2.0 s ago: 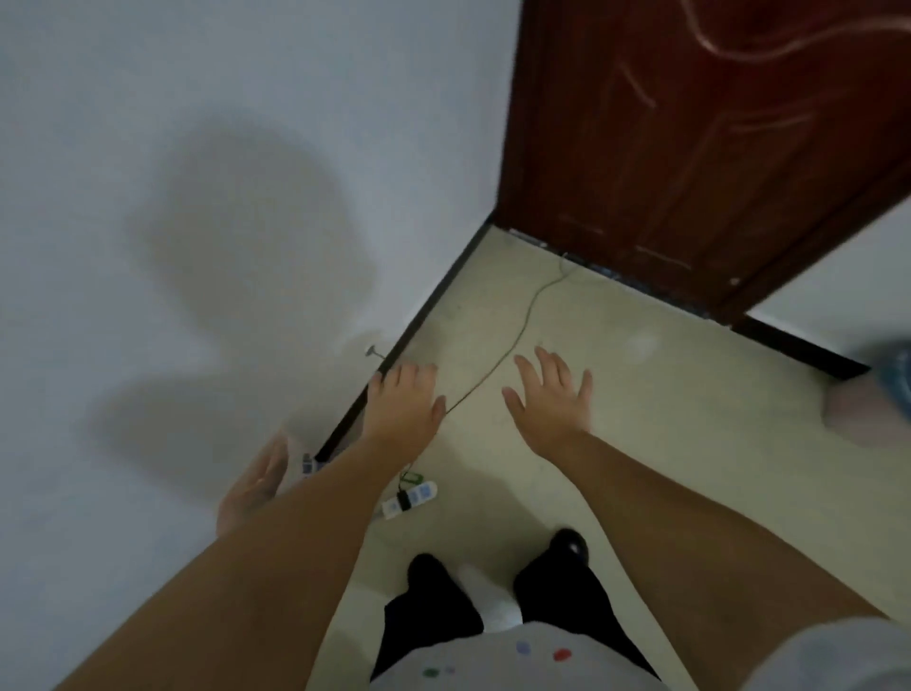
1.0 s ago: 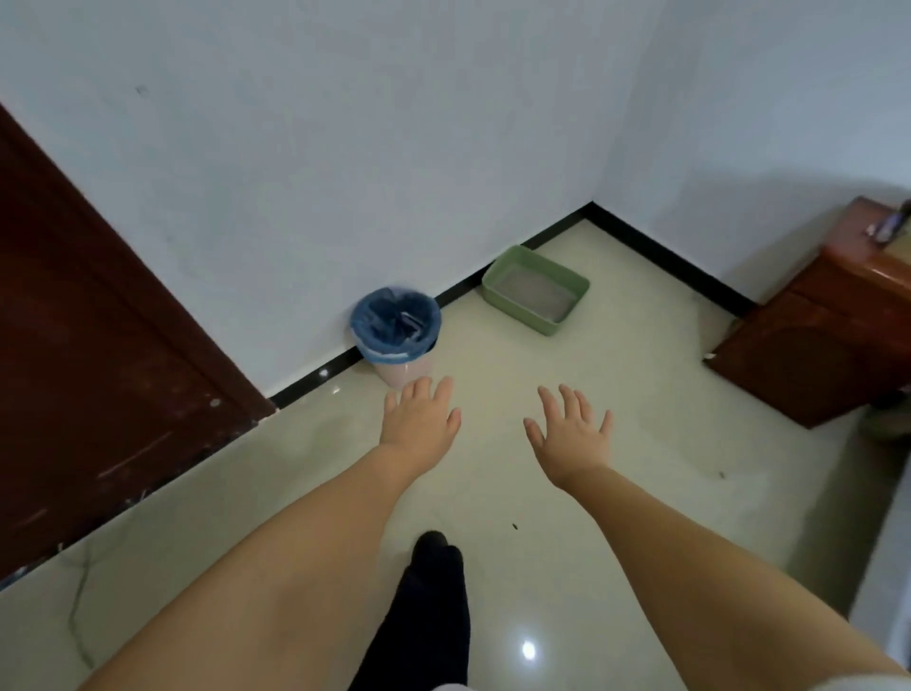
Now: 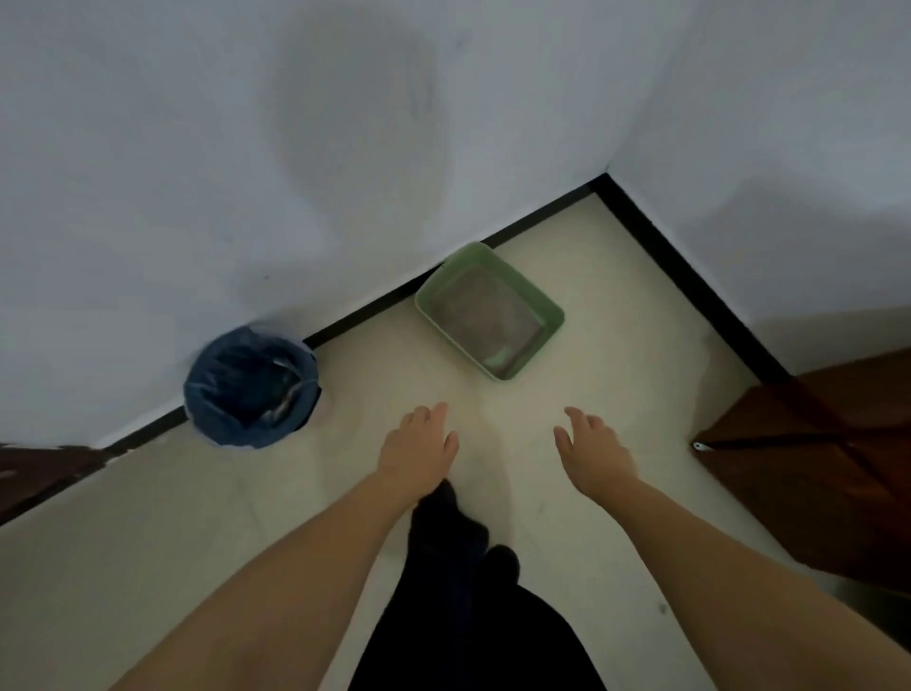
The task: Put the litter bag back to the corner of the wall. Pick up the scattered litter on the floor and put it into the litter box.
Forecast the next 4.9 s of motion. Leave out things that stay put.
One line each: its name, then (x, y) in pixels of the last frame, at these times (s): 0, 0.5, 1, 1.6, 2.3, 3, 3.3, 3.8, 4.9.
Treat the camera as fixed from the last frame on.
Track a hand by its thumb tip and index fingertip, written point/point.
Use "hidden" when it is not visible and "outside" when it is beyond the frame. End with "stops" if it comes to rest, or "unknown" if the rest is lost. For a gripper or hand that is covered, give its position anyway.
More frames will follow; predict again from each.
left hand: (451, 429)/(442, 407) (484, 365)/(487, 371) (472, 345)/(452, 336) (469, 389)/(475, 389) (521, 387)/(520, 385) (518, 381)/(517, 380) (517, 386)/(518, 378) (518, 385)/(517, 384) (520, 409)/(519, 408)
right hand: (558, 426)/(568, 411) (530, 373)/(529, 381) (518, 358)/(514, 361) (529, 394)/(525, 392) (532, 384)/(532, 386) (548, 386)/(547, 383) (534, 383)/(535, 380) (540, 371)/(539, 372) (533, 416)/(535, 414)

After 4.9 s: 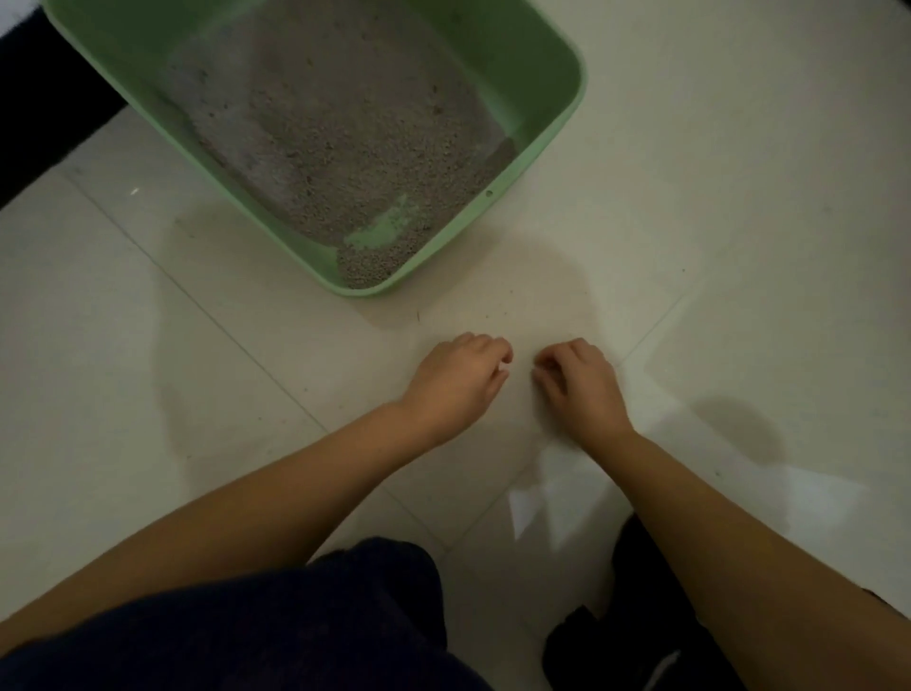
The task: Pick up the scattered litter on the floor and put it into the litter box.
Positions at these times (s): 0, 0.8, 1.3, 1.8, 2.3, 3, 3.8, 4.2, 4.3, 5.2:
left hand: (502, 369)/(498, 363) (514, 328)/(506, 338) (397, 165)/(405, 146) (491, 355)/(487, 345) (486, 304)/(484, 306) (271, 354)/(277, 355) (293, 379)/(299, 387) (257, 169)/(261, 180) (292, 161)/(300, 157) (269, 457)/(268, 454)
right hand: (537, 371)/(541, 363) (545, 367)/(545, 361) (528, 198)/(522, 210) (582, 251)/(553, 237) (491, 320)/(494, 312) (422, 144)/(387, 100) (346, 402)/(354, 401) (358, 407)/(361, 408) (365, 410)/(363, 408) (320, 455)/(318, 438)

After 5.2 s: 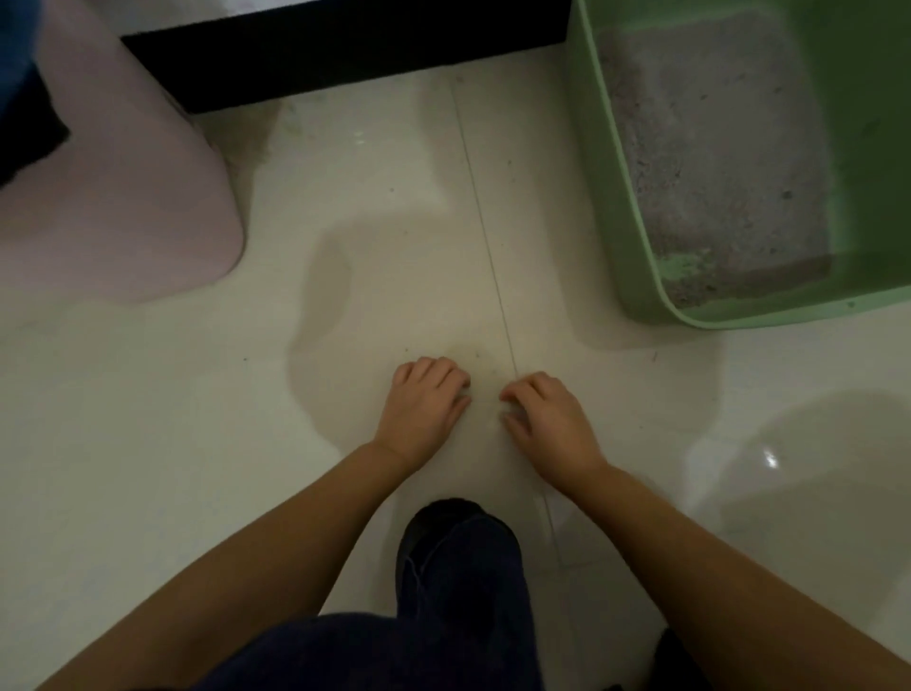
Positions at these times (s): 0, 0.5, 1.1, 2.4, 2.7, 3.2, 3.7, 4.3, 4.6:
left hand: (466, 391)/(458, 387) (466, 375)/(465, 373) (681, 217)/(680, 220) (475, 345)/(470, 351) (472, 327)/(466, 333) (629, 164)/(621, 173) (512, 150)/(517, 148) (504, 161)/(508, 150) (512, 154)/(510, 167)
right hand: (504, 416)/(504, 400) (507, 409)/(512, 417) (769, 235)/(759, 222) (500, 397)/(502, 384) (505, 388)/(507, 377) (736, 176)/(726, 169) (630, 124)/(607, 124) (517, 187)/(519, 186) (515, 184)/(515, 190)

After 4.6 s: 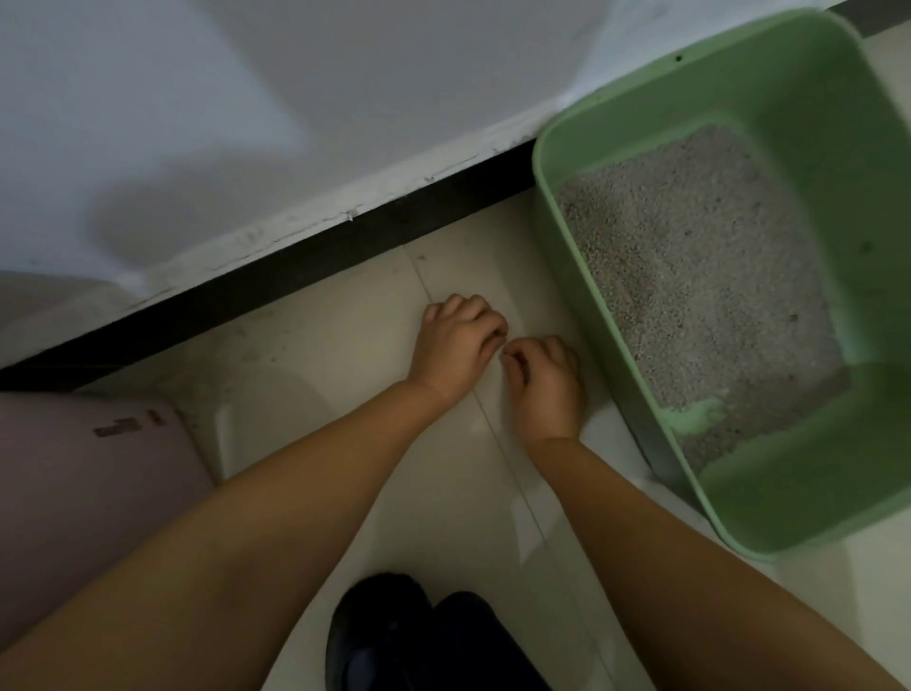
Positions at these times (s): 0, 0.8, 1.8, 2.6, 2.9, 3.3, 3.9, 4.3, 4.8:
left hand: (501, 334)/(499, 338) (646, 319)/(657, 305) (421, 389)/(417, 387) (397, 379)/(389, 366) (373, 408)/(370, 397) (387, 402)/(382, 401) (572, 304)/(561, 306) (534, 309)/(545, 286) (438, 337)/(443, 334)
right hand: (509, 355)/(508, 357) (745, 373)/(721, 348) (516, 425)/(523, 425) (708, 322)/(694, 301) (441, 384)/(430, 368) (419, 379)/(425, 374) (660, 284)/(654, 289) (680, 346)/(664, 325) (465, 357)/(468, 343)

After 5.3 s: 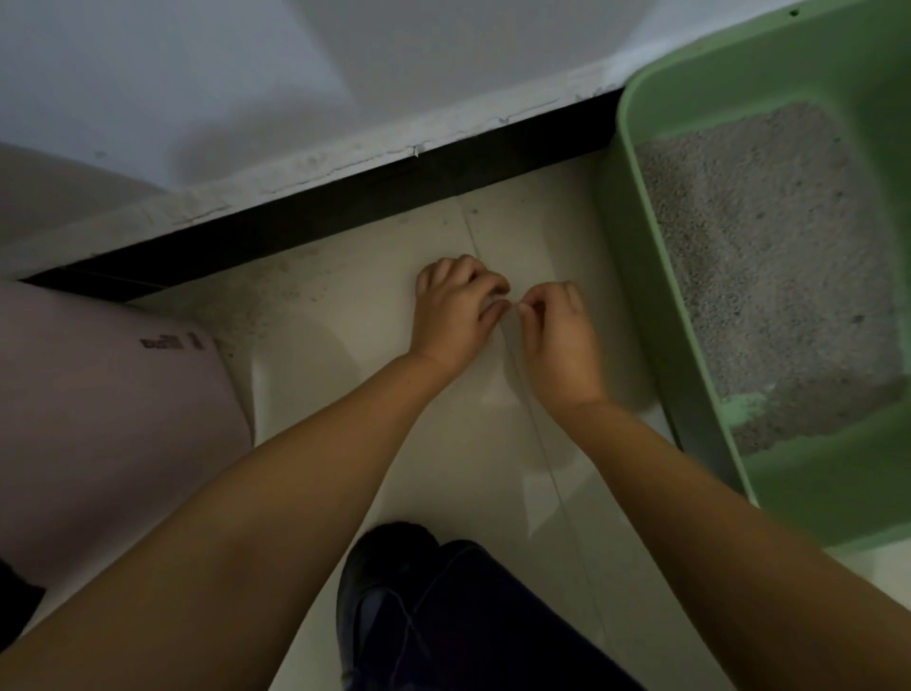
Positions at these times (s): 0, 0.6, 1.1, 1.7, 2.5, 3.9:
left hand: (503, 300)/(499, 295) (666, 259)/(648, 267) (382, 402)/(385, 386) (390, 387)/(389, 391) (745, 342)/(769, 337) (465, 329)/(459, 335)
right hand: (524, 303)/(524, 305) (805, 340)/(794, 304) (475, 403)/(469, 382) (437, 400)/(445, 411) (854, 377)/(843, 357) (514, 343)/(512, 344)

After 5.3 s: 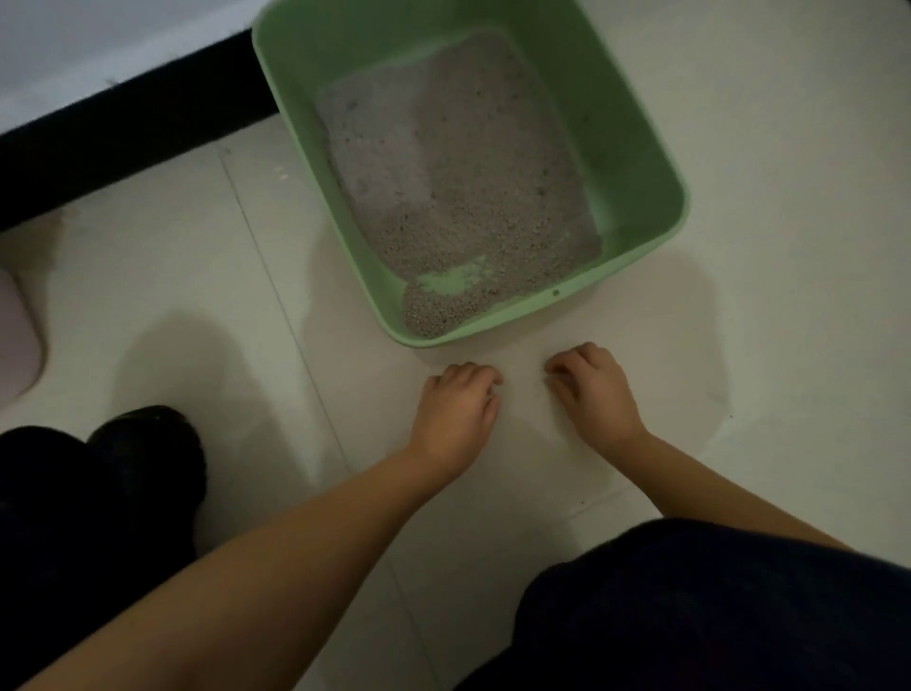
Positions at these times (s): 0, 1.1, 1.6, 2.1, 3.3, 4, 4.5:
left hand: (496, 395)/(494, 387) (489, 394)/(496, 385) (535, 385)/(530, 386) (547, 381)/(541, 389) (509, 402)/(507, 385) (526, 386)/(516, 392) (471, 236)/(473, 230)
right hand: (554, 379)/(554, 371) (561, 210)/(553, 197) (559, 416)/(563, 405) (544, 394)/(548, 403) (542, 403)/(544, 398) (604, 316)/(598, 320) (532, 249)/(541, 268)

